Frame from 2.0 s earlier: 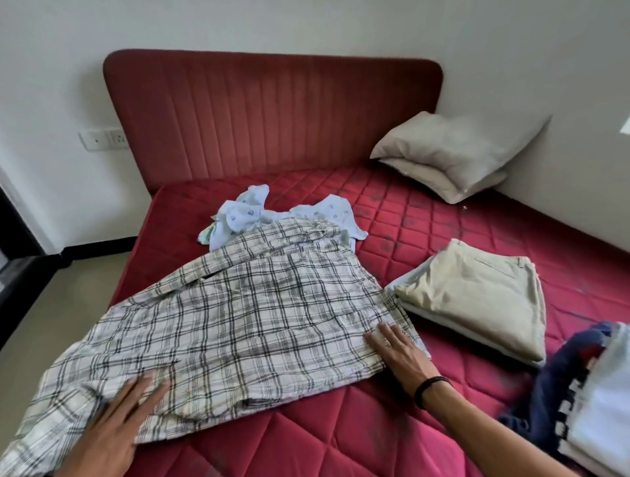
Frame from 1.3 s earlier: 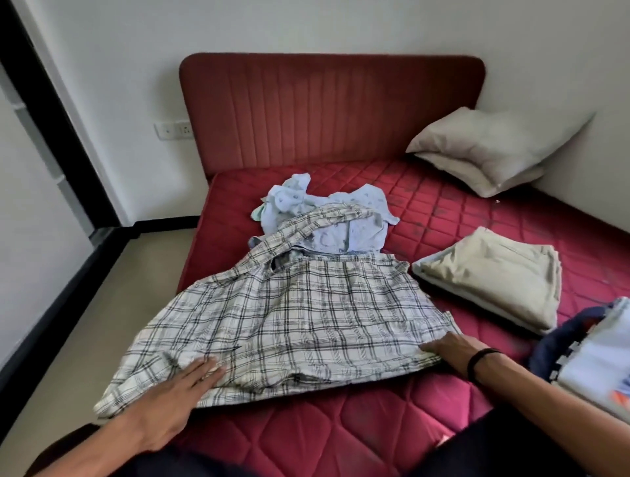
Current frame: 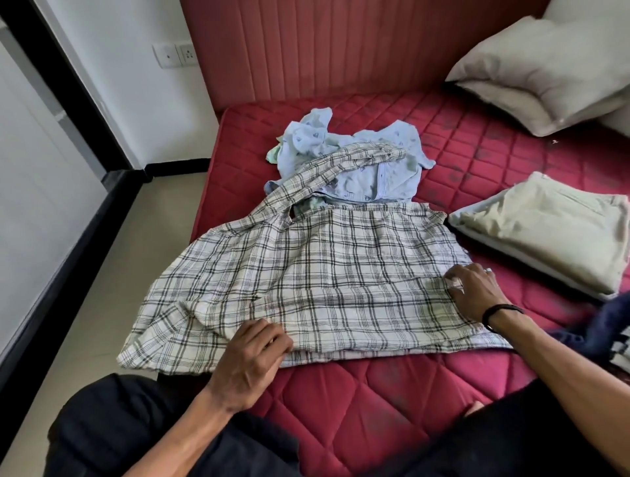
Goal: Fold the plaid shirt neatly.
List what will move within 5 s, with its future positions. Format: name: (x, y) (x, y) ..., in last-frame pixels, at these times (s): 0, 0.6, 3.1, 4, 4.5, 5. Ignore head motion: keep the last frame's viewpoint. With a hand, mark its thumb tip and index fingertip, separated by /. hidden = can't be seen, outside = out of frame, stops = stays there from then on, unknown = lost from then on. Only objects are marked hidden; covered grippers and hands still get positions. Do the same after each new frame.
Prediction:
white plaid shirt: (320, 285) (330, 282) (322, 309) (364, 312) (331, 313) (315, 315)
left hand: (280, 344)/(286, 348) (284, 358)/(289, 354) (196, 287)/(200, 291) (439, 250)/(433, 254) (266, 307)/(261, 297) (194, 292)/(176, 274)
right hand: (449, 290)/(447, 279) (382, 332)/(378, 332) (499, 273)/(493, 271) (463, 241)/(482, 232) (419, 268)/(427, 268) (334, 176)/(343, 182)

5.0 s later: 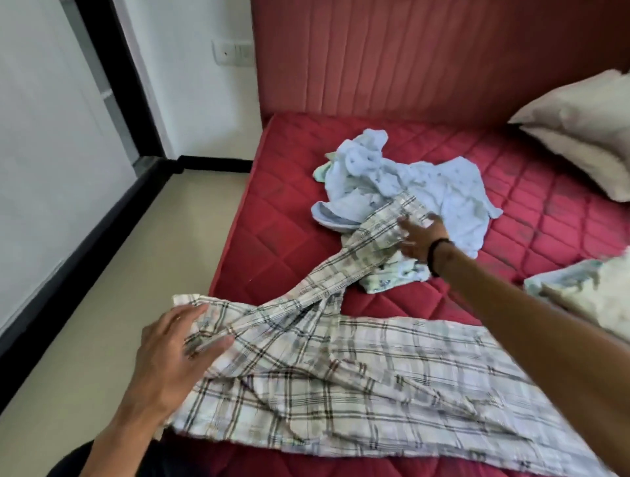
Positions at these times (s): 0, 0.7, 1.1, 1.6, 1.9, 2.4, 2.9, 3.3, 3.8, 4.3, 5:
white plaid shirt: (364, 384) (357, 391) (369, 391) (394, 384) (388, 387) (397, 391) (401, 396) (384, 395) (381, 390) (376, 391) (350, 392)
left hand: (228, 334)/(207, 301) (199, 361)/(193, 358) (183, 391)/(193, 393) (198, 402)/(210, 369) (189, 390)/(208, 358) (165, 415)/(180, 383) (168, 408)/(187, 380) (366, 379)/(357, 321) (372, 365)/(355, 328) (372, 364)/(352, 324) (457, 387)/(418, 335)
right hand: (403, 212)/(408, 219) (447, 109)/(456, 119) (564, 365)/(564, 376) (580, 376)/(593, 393) (500, 444)/(492, 388) (512, 422)/(517, 407) (535, 442)/(526, 436) (563, 405)/(540, 374) (541, 373)/(571, 389) (547, 357)/(558, 375) (567, 417)/(598, 418)

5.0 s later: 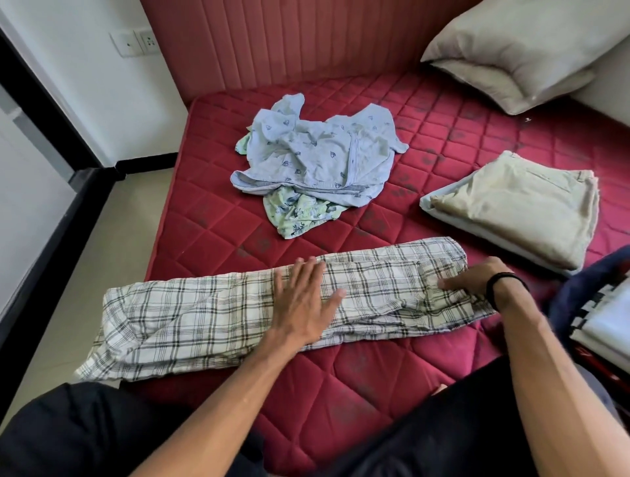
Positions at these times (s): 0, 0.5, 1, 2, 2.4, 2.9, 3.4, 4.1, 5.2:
white plaid shirt: (271, 317) (275, 311) (252, 315) (227, 317) (250, 320) (253, 319) (254, 318) (255, 319) (279, 305)
left hand: (342, 288)/(319, 260) (365, 284)/(337, 257) (337, 281)/(341, 288) (283, 265)/(292, 269) (279, 245)/(278, 260) (296, 256)/(297, 244) (283, 245)/(295, 236) (260, 267)/(258, 269) (302, 241)/(330, 260)
right hand: (437, 291)/(465, 287) (390, 261)/(402, 252) (332, 270)/(330, 265) (308, 280)/(314, 256) (324, 278)/(314, 278) (324, 283)/(309, 276) (326, 271)/(319, 270) (299, 273)/(312, 249) (298, 262)/(297, 238)

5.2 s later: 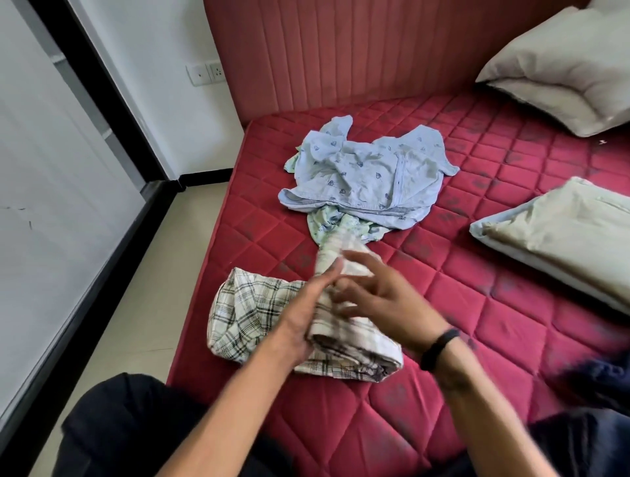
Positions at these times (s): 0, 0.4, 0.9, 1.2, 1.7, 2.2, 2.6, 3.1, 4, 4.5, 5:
white plaid shirt: (320, 325) (273, 304) (262, 310) (272, 321) (281, 323) (286, 326) (290, 326) (272, 315) (312, 329) (328, 358) (321, 357)
left hand: (346, 263)/(373, 284) (248, 290)/(265, 293) (242, 281)/(247, 265) (267, 293)/(264, 278) (283, 272)/(277, 268) (346, 279)/(346, 275) (345, 283)/(342, 277) (341, 269)/(337, 258) (244, 282)/(290, 283) (279, 321)/(276, 331) (276, 328)/(263, 354)
right hand: (341, 284)/(341, 260) (272, 326)/(285, 286) (251, 348)/(263, 299) (270, 327)/(271, 294) (318, 319)/(344, 296) (328, 299)/(341, 298) (327, 297)/(344, 311) (338, 292)/(354, 292) (302, 402)/(294, 396) (349, 311)/(362, 320) (352, 303)/(353, 308)

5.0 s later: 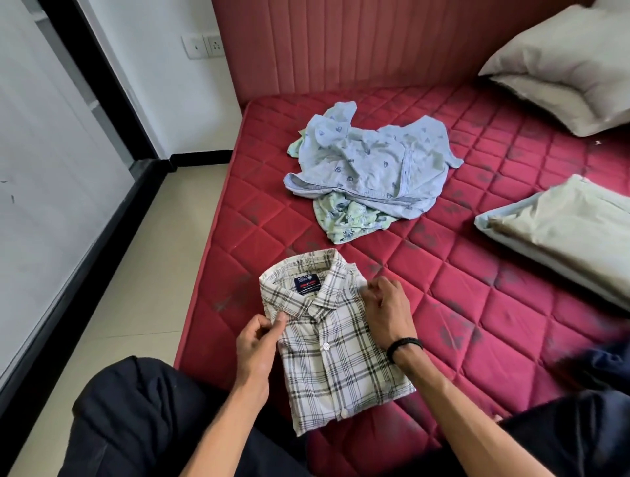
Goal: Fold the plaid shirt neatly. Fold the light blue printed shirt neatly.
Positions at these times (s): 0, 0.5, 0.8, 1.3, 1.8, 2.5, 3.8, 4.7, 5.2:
white plaid shirt: (333, 342) (342, 342) (432, 310) (551, 314) (546, 317) (541, 303) stops
light blue printed shirt: (372, 165) (372, 165) (372, 165) (372, 165) (372, 165) (372, 165) (359, 151) (399, 97) (405, 88)
left hand: (289, 313)/(275, 339) (294, 317)/(287, 327) (373, 270)/(366, 269) (471, 300)/(468, 277) (503, 304)/(461, 293) (375, 277)/(366, 265) (329, 209)/(304, 200) (325, 183)/(332, 200) (449, 177)/(428, 178)
right hand: (363, 290)/(365, 295) (359, 294)/(370, 306) (454, 270)/(454, 277) (607, 311)/(595, 308) (567, 286)/(579, 312) (424, 302)/(426, 281) (372, 67)/(357, 94) unknown

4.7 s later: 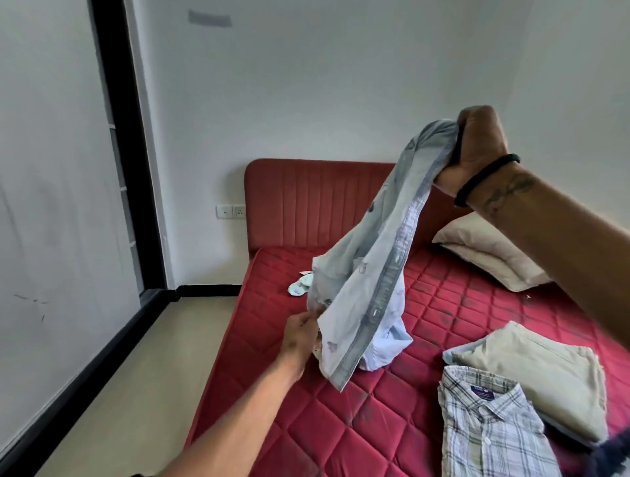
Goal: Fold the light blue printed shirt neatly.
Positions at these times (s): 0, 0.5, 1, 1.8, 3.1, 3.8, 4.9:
light blue printed shirt: (369, 270) (372, 267) (398, 280) (345, 305) (317, 188) (313, 430) outside
left hand: (326, 316)/(330, 328) (401, 316)/(391, 316) (332, 269)/(324, 273) (274, 274)/(274, 273) outside (257, 321)/(250, 320) (308, 462)/(309, 466)
right hand: (450, 123)/(450, 132) (429, 124)/(410, 142) (473, 147)/(472, 170) (362, 146)/(379, 139) outside/(513, 33) (381, 316)/(382, 322) (322, 467)/(327, 471)

